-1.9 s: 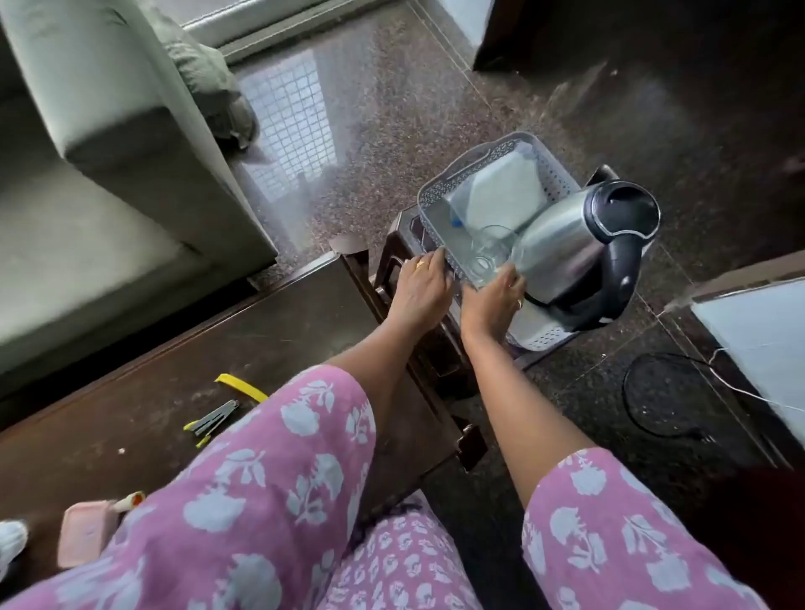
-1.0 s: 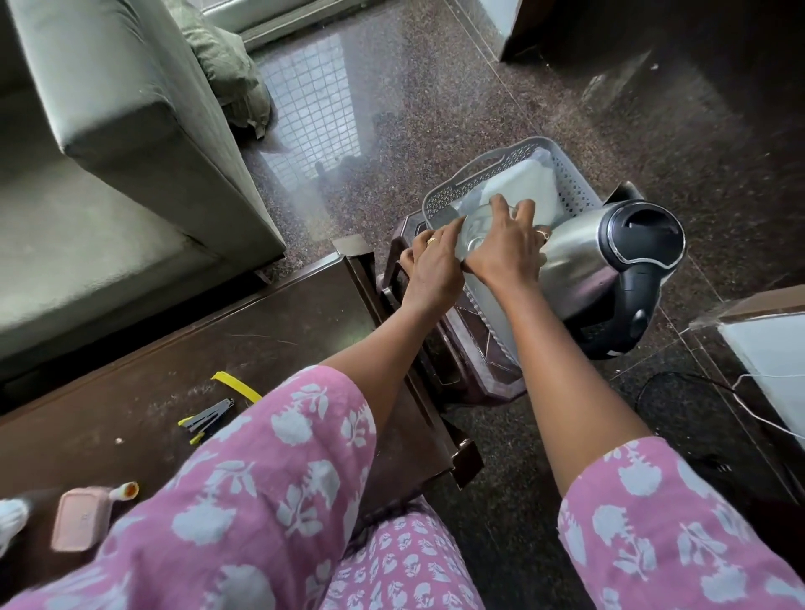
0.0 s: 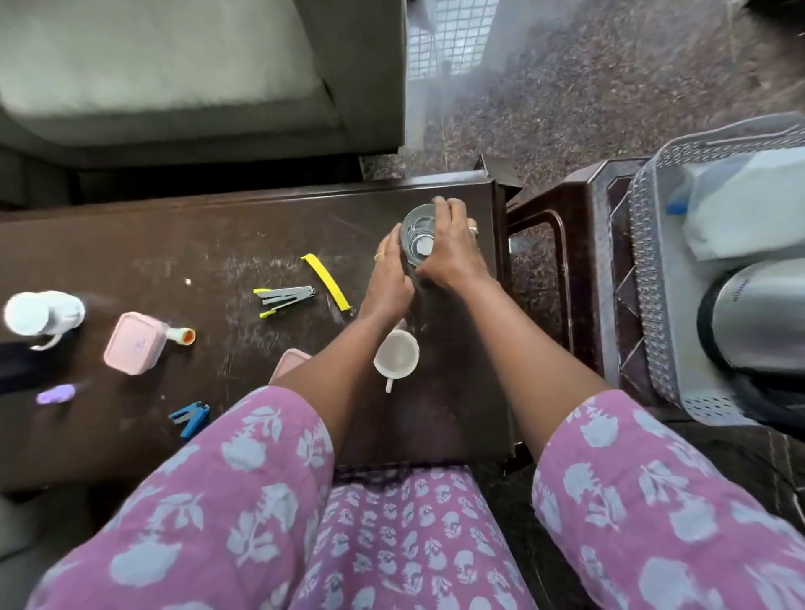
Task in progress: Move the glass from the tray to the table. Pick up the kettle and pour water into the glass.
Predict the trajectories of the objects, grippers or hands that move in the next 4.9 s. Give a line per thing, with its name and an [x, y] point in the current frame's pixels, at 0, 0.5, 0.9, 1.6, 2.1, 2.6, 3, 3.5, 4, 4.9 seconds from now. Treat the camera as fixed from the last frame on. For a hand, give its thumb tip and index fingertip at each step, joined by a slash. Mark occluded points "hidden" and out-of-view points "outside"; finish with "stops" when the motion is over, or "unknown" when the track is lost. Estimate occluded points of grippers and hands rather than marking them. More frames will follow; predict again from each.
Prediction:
steel electric kettle with black handle: [762, 333] [762, 333] [762, 333] [762, 333] outside outside [630, 209] [515, 273] [523, 279] [527, 282]
left hand: [405, 274]/[397, 227] [387, 275]/[385, 229] [491, 252]/[500, 201] [783, 324]/outside [793, 336]/outside outside [568, 241]/[586, 174] [427, 264]/[383, 211] [436, 266]/[403, 203] [434, 266]/[403, 207]
right hand: [417, 270]/[438, 199] [426, 266]/[441, 194] [512, 251]/[569, 206] outside outside outside [781, 277]/[804, 322] [541, 288]/[589, 321] [521, 275]/[563, 282] [505, 269]/[546, 259]

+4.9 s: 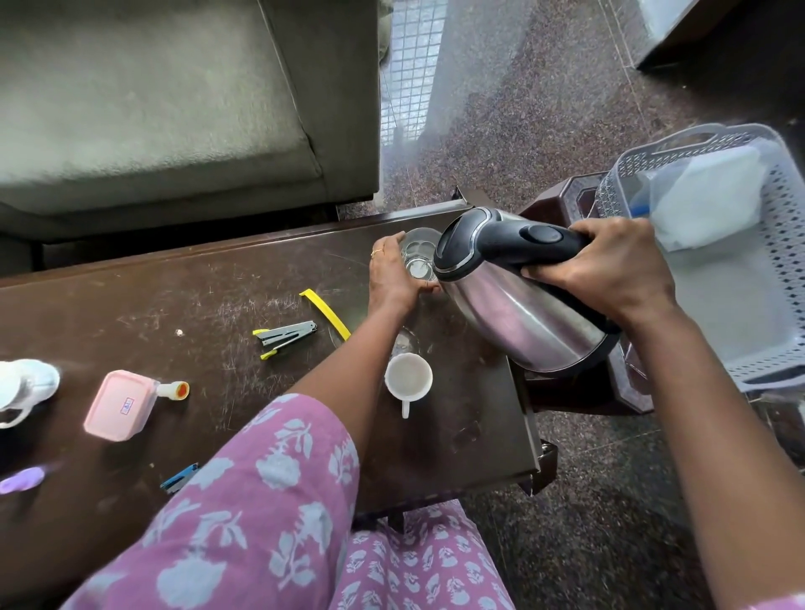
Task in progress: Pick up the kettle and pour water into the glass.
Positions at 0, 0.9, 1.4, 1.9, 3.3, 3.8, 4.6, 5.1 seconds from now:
steel electric kettle with black handle: [522, 292] [526, 288] [526, 289] [531, 286] [542, 290] stops
right hand: [519, 261]/[553, 249] [519, 254]/[552, 242] [520, 254]/[551, 237] [525, 250]/[554, 234] [537, 256]/[570, 247] [537, 255]/[570, 239] [531, 259]/[559, 241] [527, 253]/[560, 237]

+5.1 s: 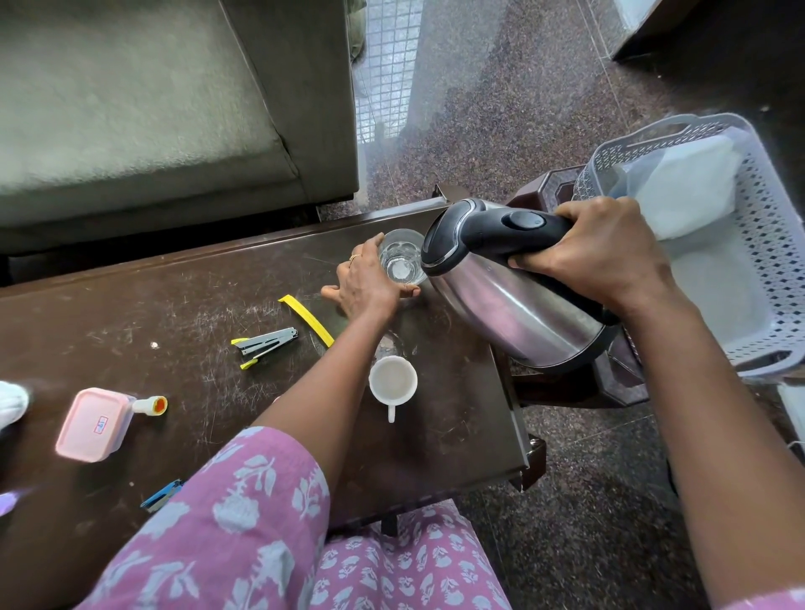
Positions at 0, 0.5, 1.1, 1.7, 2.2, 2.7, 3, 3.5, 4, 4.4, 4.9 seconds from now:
right hand: [504, 253]/[537, 236] [506, 255]/[535, 235] [506, 256]/[535, 233] [501, 255]/[529, 229] [499, 256]/[529, 234] [498, 257]/[529, 240] [498, 255]/[528, 236] [494, 256]/[528, 242] [494, 251]/[525, 232] stops

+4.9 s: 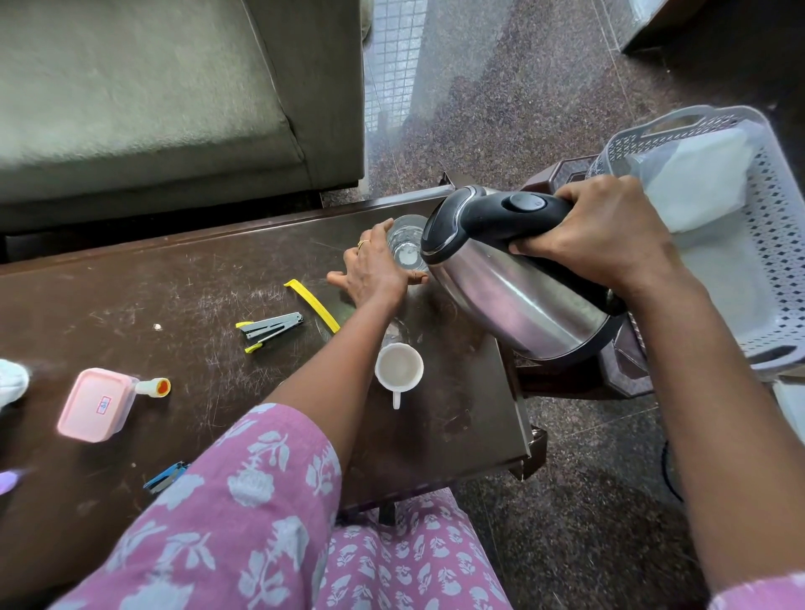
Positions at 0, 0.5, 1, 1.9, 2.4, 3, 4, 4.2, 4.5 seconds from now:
steel electric kettle with black handle: [522, 273] [521, 272] [521, 272] [525, 271] [515, 276] [627, 232] [771, 264] [769, 263] [751, 268]
left hand: [430, 269]/[389, 221] [428, 269]/[390, 221] [427, 269]/[389, 220] [429, 269]/[390, 221] [431, 270]/[390, 219] [477, 251]/[435, 206] [627, 231]/[627, 183] stops
right hand: [507, 239]/[535, 219] [506, 238]/[536, 219] [504, 239]/[531, 220] [503, 235]/[531, 213] [519, 247]/[553, 244] [751, 213]/[776, 242] outside outside outside

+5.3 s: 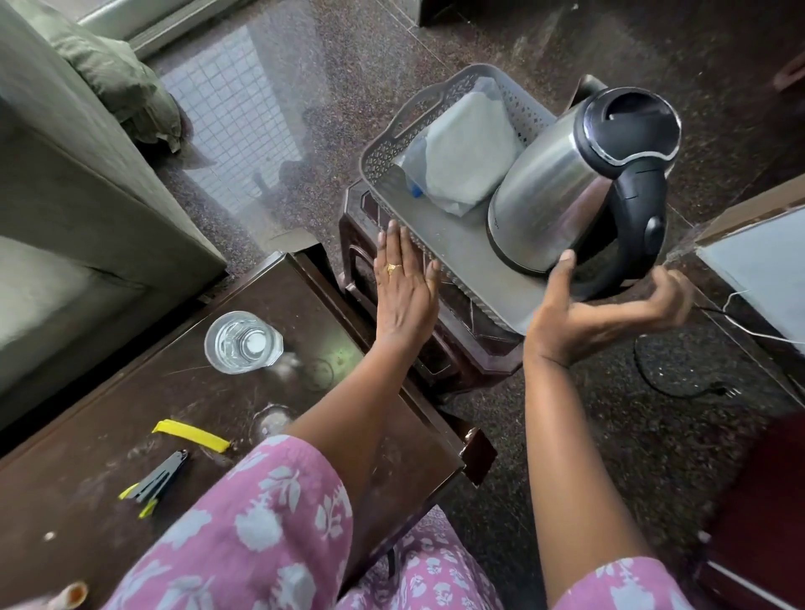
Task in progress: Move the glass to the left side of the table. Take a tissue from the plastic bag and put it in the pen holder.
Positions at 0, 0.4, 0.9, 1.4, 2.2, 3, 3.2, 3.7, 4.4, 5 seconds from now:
clear drinking glass: [244, 343] [244, 343] [247, 338] [234, 342] [32, 481] [19, 492] [24, 491] [19, 498] stops
left hand: [432, 259]/[397, 227] [297, 313]/[258, 289] [207, 356]/[182, 339] [181, 385]/[161, 361] outside outside outside outside [216, 320]/[210, 294] [420, 174]/[391, 149]
right hand: [578, 252]/[651, 267] [328, 312]/[348, 280] [220, 378]/[223, 303] [208, 383]/[194, 321] [17, 531]/outside [3, 540]/outside [6, 541]/outside [37, 522]/[18, 457] [236, 324]/[248, 300] [439, 173]/[452, 154]

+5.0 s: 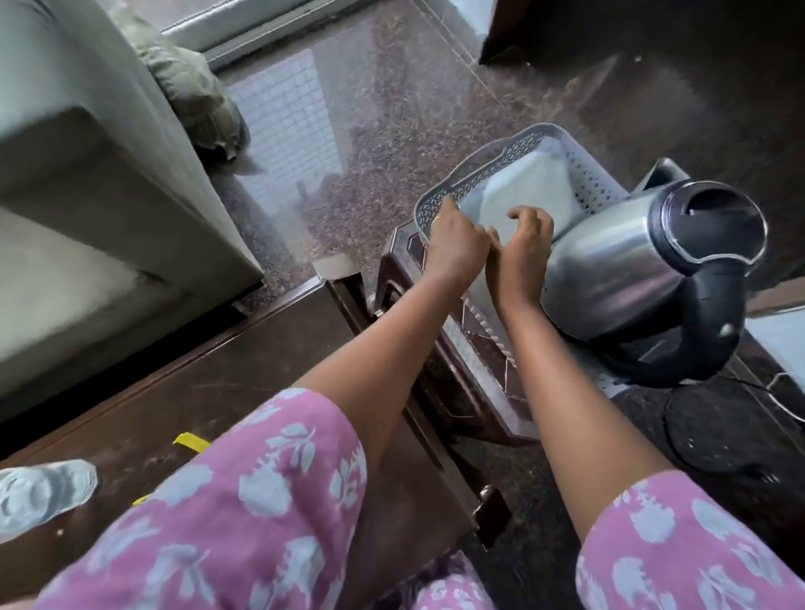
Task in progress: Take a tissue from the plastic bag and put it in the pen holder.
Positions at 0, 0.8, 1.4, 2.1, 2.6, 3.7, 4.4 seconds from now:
blue-zip plastic bag of tissues: [522, 191] [533, 190] [433, 134] [214, 370] [244, 397] [258, 367] [246, 382]
left hand: [476, 230]/[449, 201] [492, 212]/[477, 194] [387, 237]/[392, 216] [189, 449]/[196, 442] [216, 487]/[224, 490] [240, 406]/[234, 406] [203, 420]/[195, 418]
right hand: [494, 231]/[510, 214] [516, 208]/[537, 184] [422, 170]/[439, 177] [220, 338]/[230, 359] [273, 411]/[261, 405] [283, 399]/[281, 395] [262, 413]/[261, 401]

